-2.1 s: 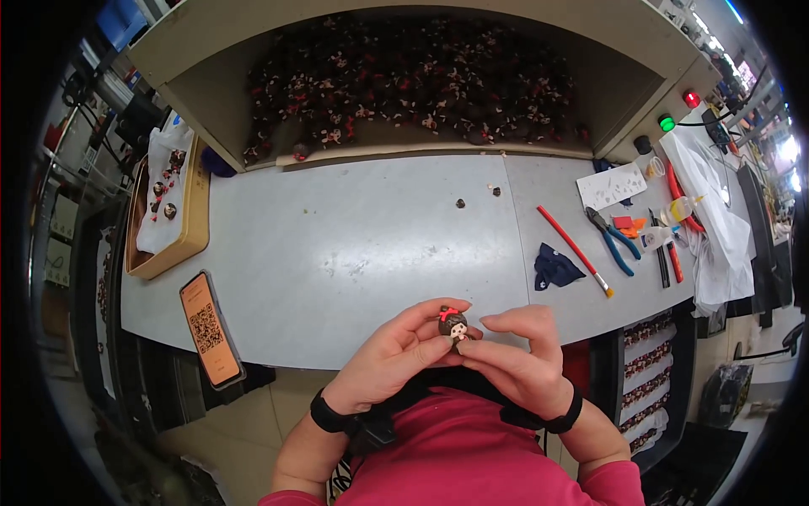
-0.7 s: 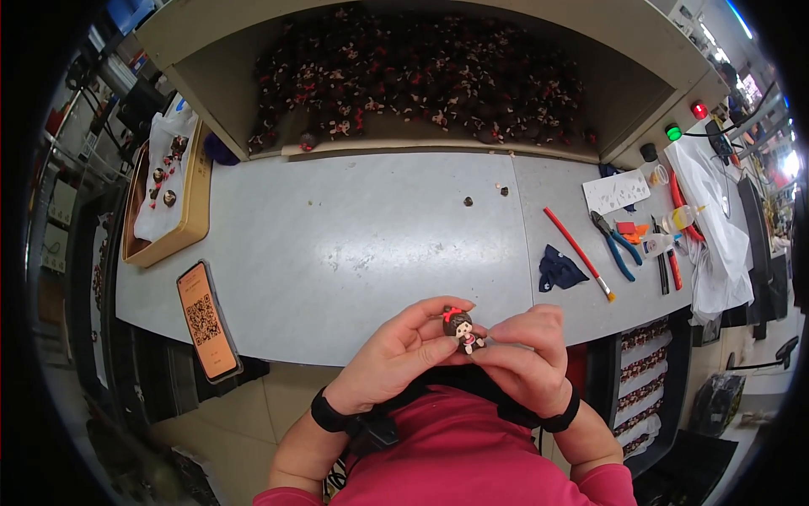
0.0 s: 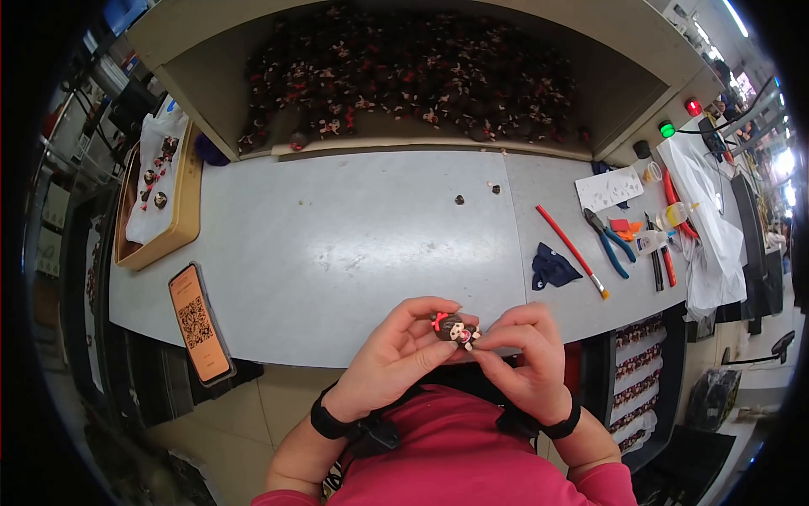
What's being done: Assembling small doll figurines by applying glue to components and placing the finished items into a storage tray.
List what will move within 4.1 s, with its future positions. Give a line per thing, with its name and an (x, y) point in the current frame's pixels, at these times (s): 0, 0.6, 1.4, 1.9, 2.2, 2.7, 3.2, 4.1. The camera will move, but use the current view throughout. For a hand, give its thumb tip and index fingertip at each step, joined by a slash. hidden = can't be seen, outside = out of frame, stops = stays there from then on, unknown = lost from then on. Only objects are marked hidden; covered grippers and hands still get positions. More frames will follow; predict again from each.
small doll figurine with red bow: (455, 329) (458, 328) (450, 328) (443, 333) (442, 325) (429, 331) (431, 337) (460, 338)
black utility knife: (657, 269) (657, 269) (657, 269) (657, 269) (657, 269) (657, 269) (619, 298) (504, 363)
left hand: (447, 346)/(457, 304) (455, 342)/(460, 302) (450, 347)/(451, 302) (446, 347)/(447, 306) (437, 329)/(446, 292) (420, 328)/(429, 290) (420, 333)/(426, 293) (450, 345)/(458, 313)

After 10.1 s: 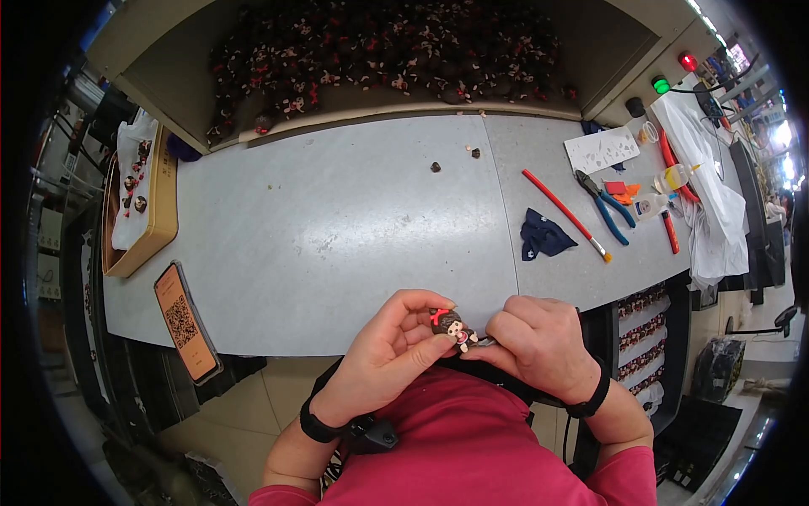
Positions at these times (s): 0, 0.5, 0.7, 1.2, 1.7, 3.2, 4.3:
black utility knife: (490, 342) (490, 342) (491, 343) (490, 343) (493, 341) (543, 262) (543, 262)
left hand: (444, 340)/(449, 304) (446, 342)/(450, 305) (446, 342)/(451, 305) (447, 341)/(451, 304) (446, 342)/(449, 304) (438, 320)/(450, 275) (440, 329)/(443, 291)
right hand: (467, 354)/(508, 340) (466, 357)/(509, 339) (468, 361)/(512, 341) (469, 355)/(510, 340) (468, 355)/(511, 339) (511, 305)/(518, 291) (482, 336)/(481, 321)

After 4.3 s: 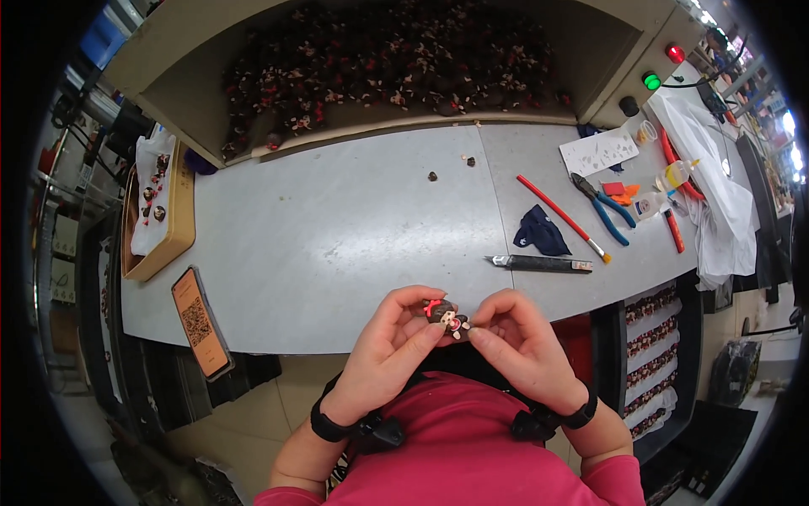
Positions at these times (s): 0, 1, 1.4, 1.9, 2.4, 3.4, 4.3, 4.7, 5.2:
small doll figurine with red bow: (447, 318) (431, 329) (434, 330) stops
black utility knife: (541, 263) (495, 319) (470, 329) stops
left hand: (436, 328)/(440, 292) (428, 338)/(420, 323) (438, 344)/(434, 330) (438, 340)/(434, 333) stops
right hand: (477, 334)/(476, 321) (482, 330)/(485, 313) (454, 340)/(483, 329) (454, 335)/(485, 329) stops

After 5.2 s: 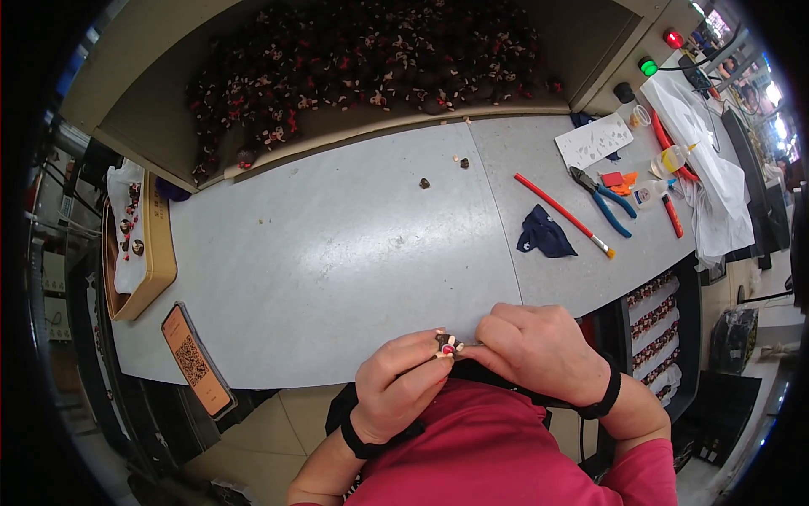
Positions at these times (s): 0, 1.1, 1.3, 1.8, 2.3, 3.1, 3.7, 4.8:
small doll figurine with red bow: (446, 350) (447, 351) (448, 352) (449, 353) (450, 354) (449, 352) (441, 348) (438, 333)
black utility knife: (478, 344) (480, 346) (480, 347) (483, 348) (482, 350) (483, 349) (488, 285) (512, 244)
left hand: (447, 362)/(450, 359) (448, 363)/(451, 361) (447, 363)/(449, 360) (448, 364)/(451, 362) (448, 362)/(451, 365) (448, 362)/(452, 363) (447, 356)/(439, 358) (432, 351)/(435, 346)
right hand: (465, 356)/(500, 343) (464, 357)/(501, 345) (465, 358)/(502, 346) (465, 359)/(502, 345) (470, 363)/(501, 348) (467, 360)/(502, 348) (483, 296)/(492, 278) (466, 333)/(457, 322)

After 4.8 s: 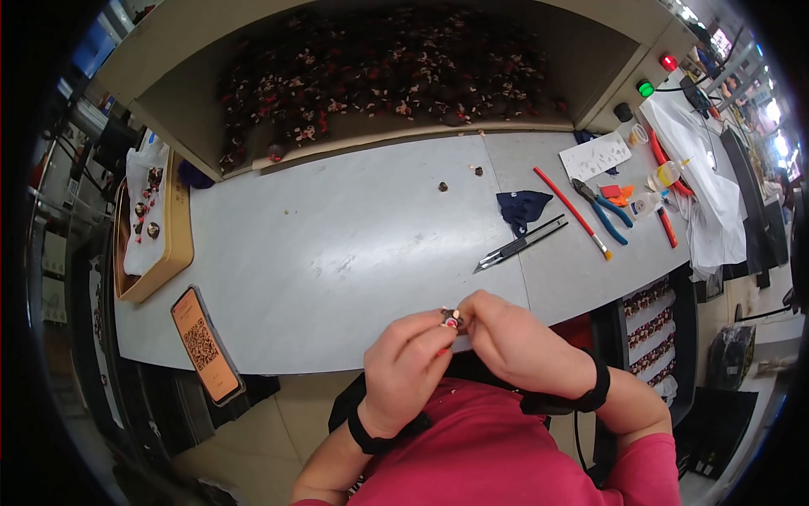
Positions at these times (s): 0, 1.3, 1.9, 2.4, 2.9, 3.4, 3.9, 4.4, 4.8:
small doll figurine with red bow: (451, 321) (409, 319) (399, 316) (411, 320) (415, 314) (433, 303) (435, 304) (439, 305) (441, 306)
clear glue bottle with blue needle tip: (646, 204) (646, 204) (646, 204) (646, 204) (646, 209) (651, 235) (552, 327) (538, 323) (538, 324)
left hand: (445, 339)/(450, 330) (423, 321)/(416, 304) (410, 320)/(405, 305) (421, 338)/(407, 290) (408, 318)/(401, 278) (415, 308)/(420, 266) (422, 313)/(427, 279) (430, 322)/(433, 285) (434, 323)/(437, 286)
right hand: (477, 322)/(469, 313) (426, 392)/(410, 389) (256, 229)/(236, 225) (638, 253)/(637, 249) (644, 219)/(663, 203) (649, 243)/(649, 223) (536, 353)/(551, 319) (523, 344)/(536, 317) (523, 343)/(536, 316)

